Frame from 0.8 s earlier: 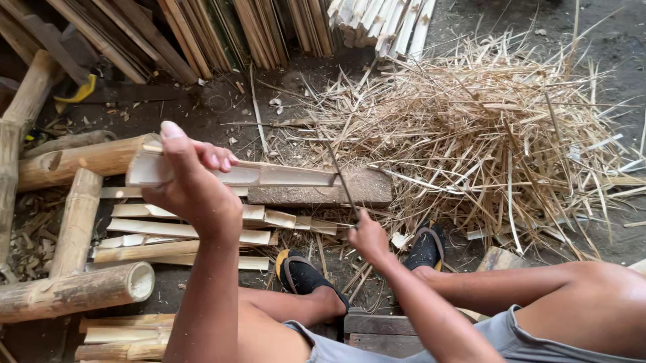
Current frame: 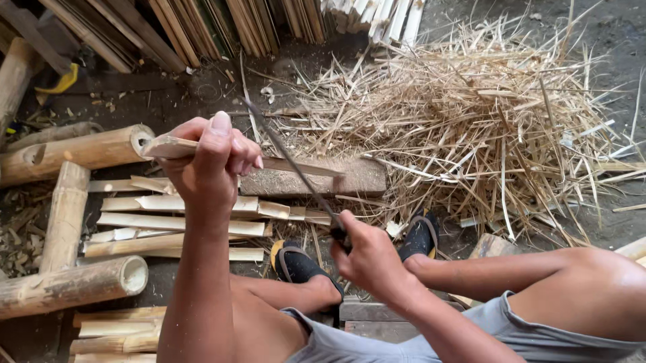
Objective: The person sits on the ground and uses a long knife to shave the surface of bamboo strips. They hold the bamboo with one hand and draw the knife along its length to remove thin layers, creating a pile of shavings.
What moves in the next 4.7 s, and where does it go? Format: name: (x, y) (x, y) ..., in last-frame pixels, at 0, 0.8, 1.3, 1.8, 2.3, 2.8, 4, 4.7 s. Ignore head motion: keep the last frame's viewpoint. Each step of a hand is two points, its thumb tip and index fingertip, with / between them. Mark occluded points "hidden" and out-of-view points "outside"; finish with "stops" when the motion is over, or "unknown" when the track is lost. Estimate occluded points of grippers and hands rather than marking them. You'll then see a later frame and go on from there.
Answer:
long knife: (298, 173) (353, 182) (336, 178) (284, 141) (332, 173) (346, 179) (191, 297) (221, 228)
split bamboo strip: (247, 159) (220, 129) (208, 139) (224, 125) (201, 112) (195, 111) outside outside
left hand: (218, 120)/(228, 147) (182, 87)/(181, 89) (194, 99)/(177, 106) (225, 97)/(177, 89) (188, 78)/(143, 72) (193, 80)/(178, 79) (195, 328)/(171, 346) (213, 243)/(217, 241)
right hand: (341, 243)/(348, 233) (366, 217)/(371, 209) (354, 223)/(355, 203) (325, 224)/(332, 217) (350, 213)/(355, 197) (359, 210)/(363, 199) (231, 303)/(231, 292) (252, 254)/(262, 247)

